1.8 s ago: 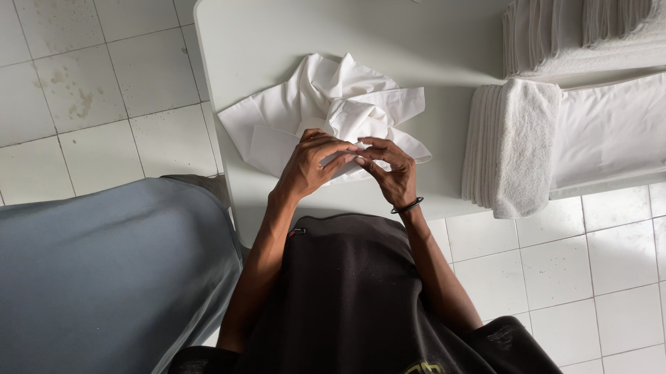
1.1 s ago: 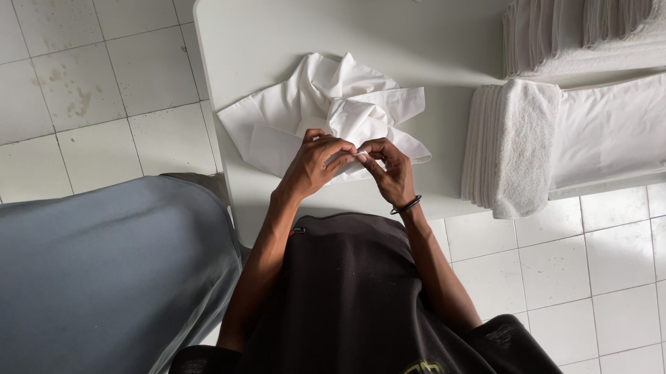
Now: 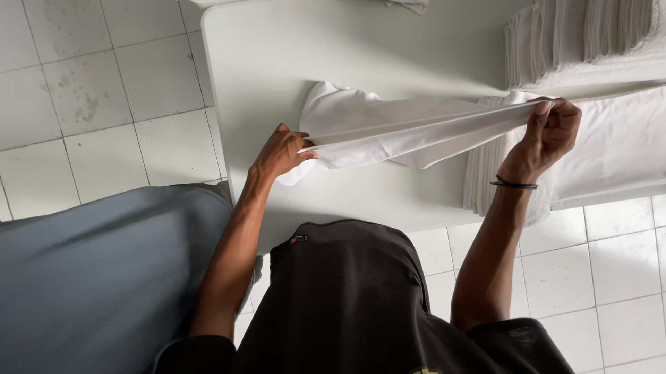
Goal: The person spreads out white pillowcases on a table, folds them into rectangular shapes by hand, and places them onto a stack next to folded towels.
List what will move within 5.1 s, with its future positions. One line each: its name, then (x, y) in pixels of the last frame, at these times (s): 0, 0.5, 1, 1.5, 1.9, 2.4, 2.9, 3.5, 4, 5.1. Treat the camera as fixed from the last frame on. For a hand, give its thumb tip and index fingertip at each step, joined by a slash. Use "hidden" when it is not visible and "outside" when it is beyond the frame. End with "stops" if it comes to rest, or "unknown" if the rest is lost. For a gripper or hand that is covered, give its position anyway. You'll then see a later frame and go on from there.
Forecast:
white pillowcase: (390, 129) (380, 129) (378, 133) (373, 117) outside (355, 71) (349, 120) (350, 121) (352, 116) (349, 110)
left hand: (323, 160)/(315, 161) (283, 134)/(277, 135) (269, 145)/(265, 138) (257, 94)/(242, 80) outside (264, 171)/(257, 162) (275, 202)/(261, 203) (274, 115)/(259, 119) (254, 45)/(241, 57) (313, 69)/(293, 37)
right hand: (550, 110)/(548, 113) (560, 96)/(554, 106) (542, 116)/(540, 122) (511, 68)/(519, 70) outside (481, 125)/(478, 133) (443, 178)/(450, 177) (439, 117)/(453, 111) (426, 24)/(437, 23) (363, 44)/(375, 21)

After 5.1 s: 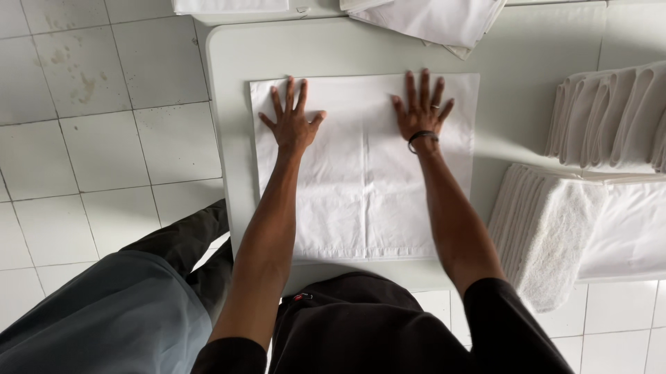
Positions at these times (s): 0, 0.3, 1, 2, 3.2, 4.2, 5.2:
white pillowcase: (365, 166) (364, 167) (362, 177) (347, 215) (391, 214) (381, 214) (357, 244)
left hand: (329, 115)/(309, 78) (371, 175)/(366, 148) (289, 246)/(265, 228) (273, 213)/(281, 212) (369, 141)/(357, 134) (295, 201)/(286, 199) (296, 179)/(293, 178)
right hand: (390, 96)/(407, 68) (357, 165)/(357, 137) (440, 225)/(460, 207) (319, 315)/(310, 305) (476, 235)/(469, 253) (416, 291)/(415, 284) (444, 216)/(447, 222)

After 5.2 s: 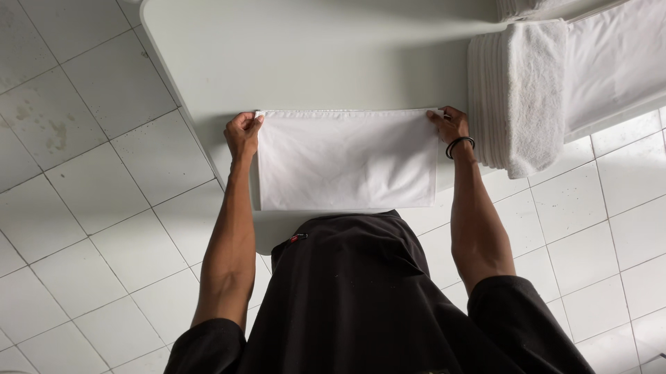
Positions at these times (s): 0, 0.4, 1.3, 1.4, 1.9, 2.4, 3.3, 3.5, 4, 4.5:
white pillowcase: (348, 159) (350, 156) (347, 160) (346, 161) (345, 163) (344, 167) (480, 243) (606, 278) outside outside
left hand: (268, 112)/(265, 113) (297, 125)/(295, 124) (315, 204)/(301, 173) (305, 209)/(291, 179) (284, 205)/(255, 188) (268, 210)/(265, 219) (372, 221)/(373, 187) (470, 253)/(468, 200) outside/(663, 84) (619, 108)/(615, 84)
right hand: (422, 104)/(427, 111) (397, 125)/(413, 102) (359, 186)/(360, 161) (373, 186)/(378, 160) (419, 182)/(445, 189) (419, 190)/(425, 196) (616, 270)/(590, 255) outside outside outside

